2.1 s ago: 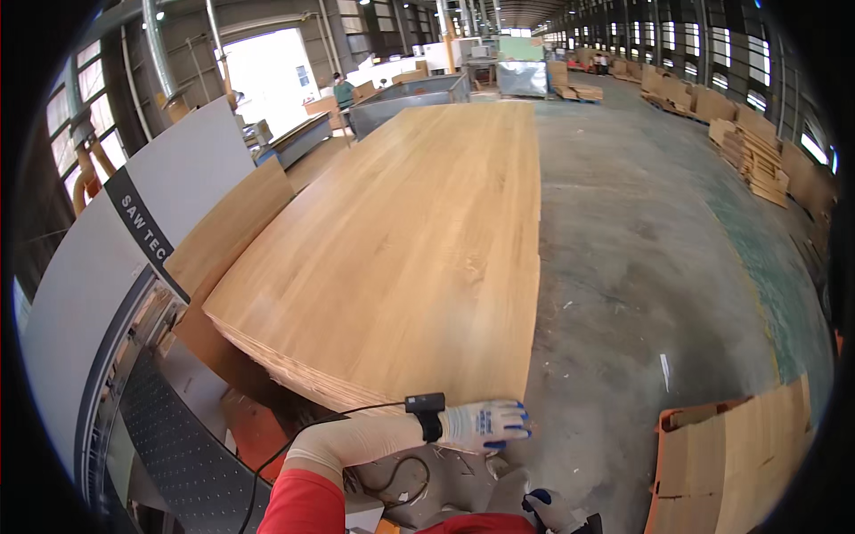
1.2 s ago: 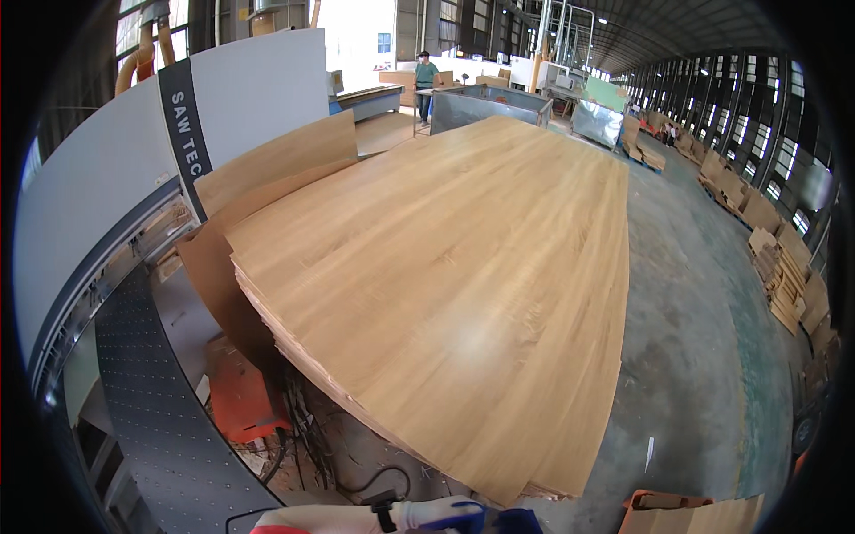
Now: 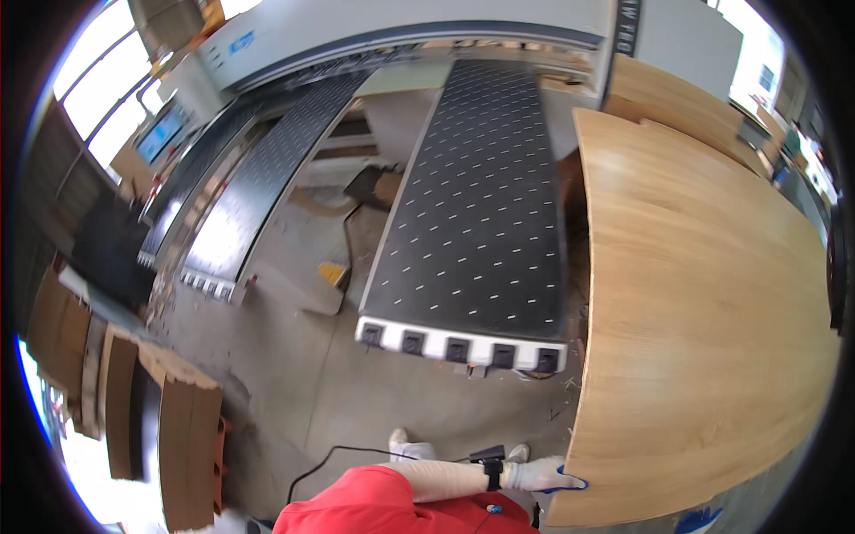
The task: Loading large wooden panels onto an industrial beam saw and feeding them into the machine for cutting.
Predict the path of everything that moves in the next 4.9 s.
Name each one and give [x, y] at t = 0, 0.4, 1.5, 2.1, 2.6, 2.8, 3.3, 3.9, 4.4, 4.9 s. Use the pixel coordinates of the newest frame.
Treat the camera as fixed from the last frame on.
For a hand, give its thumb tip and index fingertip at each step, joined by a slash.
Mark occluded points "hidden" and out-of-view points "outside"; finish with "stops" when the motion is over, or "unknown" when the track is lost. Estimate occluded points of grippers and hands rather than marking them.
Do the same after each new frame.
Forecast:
large light oak wooden panel: [721, 294] [562, 299] [650, 393] [678, 398] [604, 407] [553, 392] [316, 353] [264, 264] [254, 279] [238, 371]
left hand: [582, 485]/[587, 475] [320, 392]/[341, 392] [267, 309]/[268, 307] [372, 452]/[390, 436] [333, 418]/[349, 405] [332, 397]/[351, 386] [268, 422]/[283, 421] [236, 454]/[245, 448] [366, 441]/[369, 430] outside/[322, 529]
right hand: [719, 510]/[716, 503] [665, 521]/[664, 506] unknown

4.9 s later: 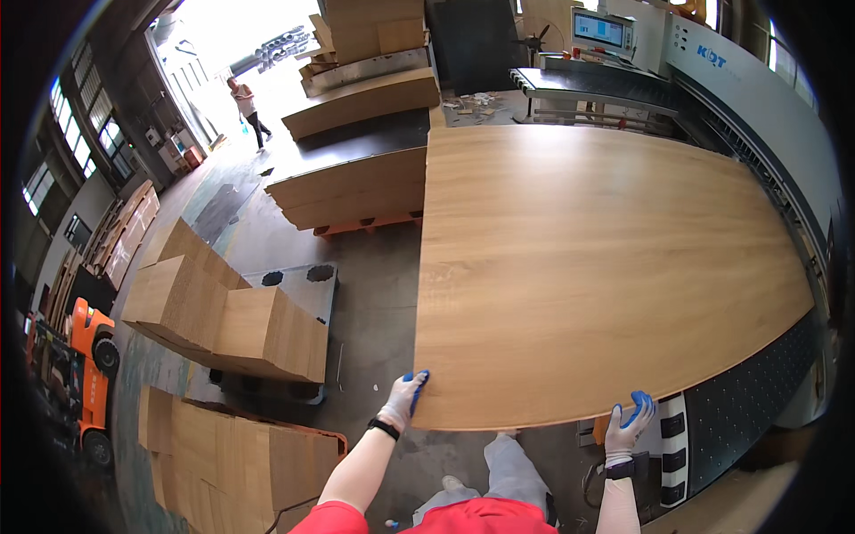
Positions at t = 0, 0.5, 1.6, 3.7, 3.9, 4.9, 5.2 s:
large light oak wooden panel: [601, 247] [619, 245] [612, 99] hidden hidden hidden hidden
left hand: [425, 374]/[430, 374] [355, 439]/[359, 440] [533, 177]/[530, 180] unknown
right hand: [617, 408]/[632, 397] [580, 440]/[591, 434] [637, 173]/[649, 170] [474, 525]/[465, 521] outside outside unknown

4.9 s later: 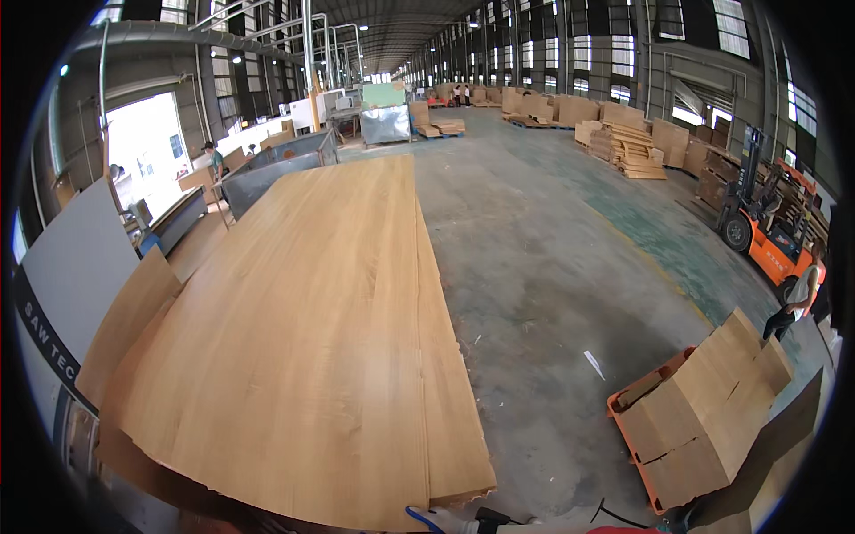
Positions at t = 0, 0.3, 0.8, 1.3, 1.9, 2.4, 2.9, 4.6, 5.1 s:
large light oak wooden panel: [314, 294] [311, 301] [428, 374] outside hidden hidden hidden outside outside
left hand: [357, 526]/outside [370, 500]/[374, 493] outside unknown
right hand: [419, 514]/[415, 518] [400, 503]/[393, 506] outside [586, 455]/[576, 456] outside unknown

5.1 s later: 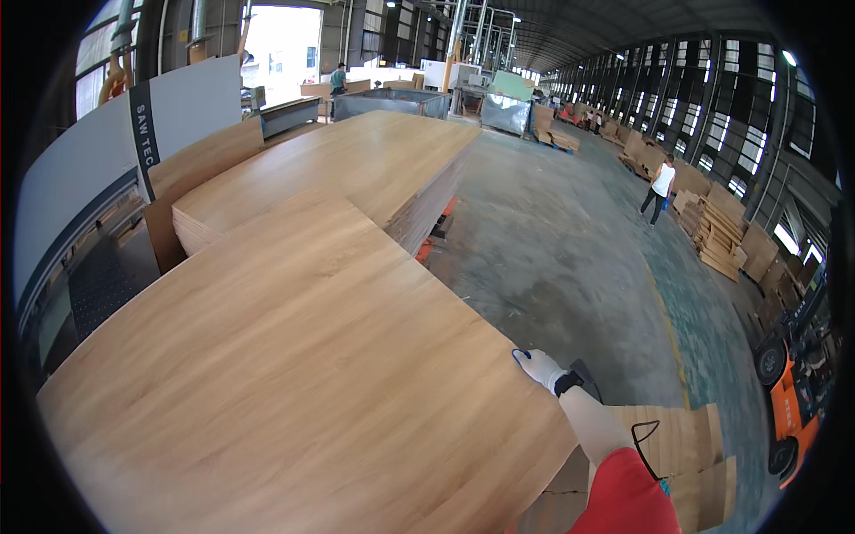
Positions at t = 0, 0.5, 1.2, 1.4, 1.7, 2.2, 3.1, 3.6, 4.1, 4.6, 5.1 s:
large light oak wooden panel: [274, 387] [174, 443] hidden hidden hidden hidden hidden hidden hidden hidden hidden
right hand: [515, 353]/[522, 362] [419, 487]/[420, 482] unknown

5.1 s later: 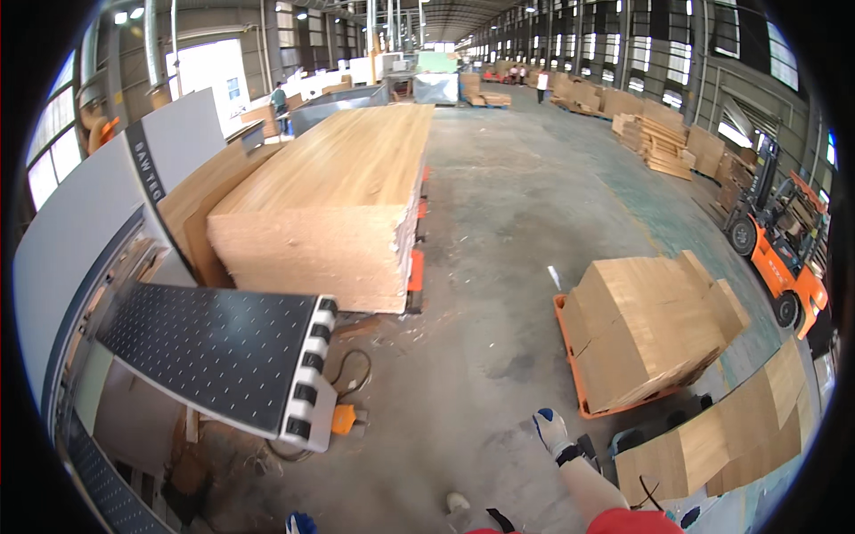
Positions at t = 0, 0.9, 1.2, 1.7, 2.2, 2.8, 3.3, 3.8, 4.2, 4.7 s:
large light oak wooden panel: [347, 154] [347, 154] [347, 154] [331, 177] [337, 222] [324, 179] [320, 169] [306, 205] [293, 261] [259, 383]
left hand: [293, 516]/[301, 513] [391, 236]/[390, 226] [393, 217]/[395, 209] [416, 217]/[420, 214] [363, 227]/[364, 226] [333, 236]/[334, 238] [348, 213]/[357, 218] [336, 309]/[341, 305] [296, 457]/[303, 448] outside
right hand: [535, 416]/[537, 413] [475, 331]/[482, 339] [455, 303]/[462, 310] [423, 250]/[430, 259] [396, 271]/[403, 273] [390, 240]/[382, 248] [357, 209]/[352, 217] [350, 304]/[345, 309] [404, 254]/[387, 260] [455, 347]/[441, 346]

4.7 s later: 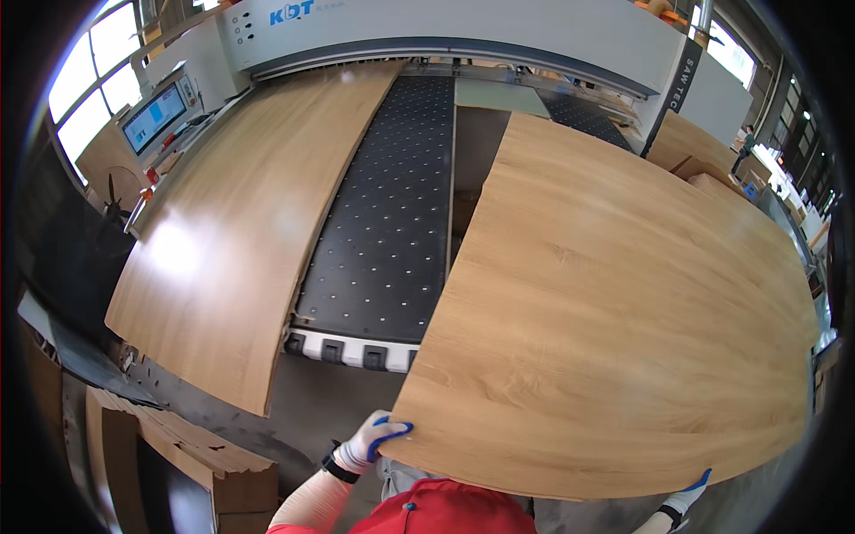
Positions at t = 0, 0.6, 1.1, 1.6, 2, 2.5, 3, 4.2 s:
large light oak wooden panel: [641, 300] [663, 396] [714, 416] [783, 449] [791, 424] [699, 400] [616, 416] [553, 412]
left hand: [413, 426]/[423, 419] [318, 284]/[319, 263] [558, 389]/[563, 366] [569, 395]/[561, 382] [579, 491]/[575, 487] outside/[570, 528] [490, 503]/[511, 488] outside
right hand: [711, 480]/[706, 468] [466, 512]/[464, 505] outside unknown

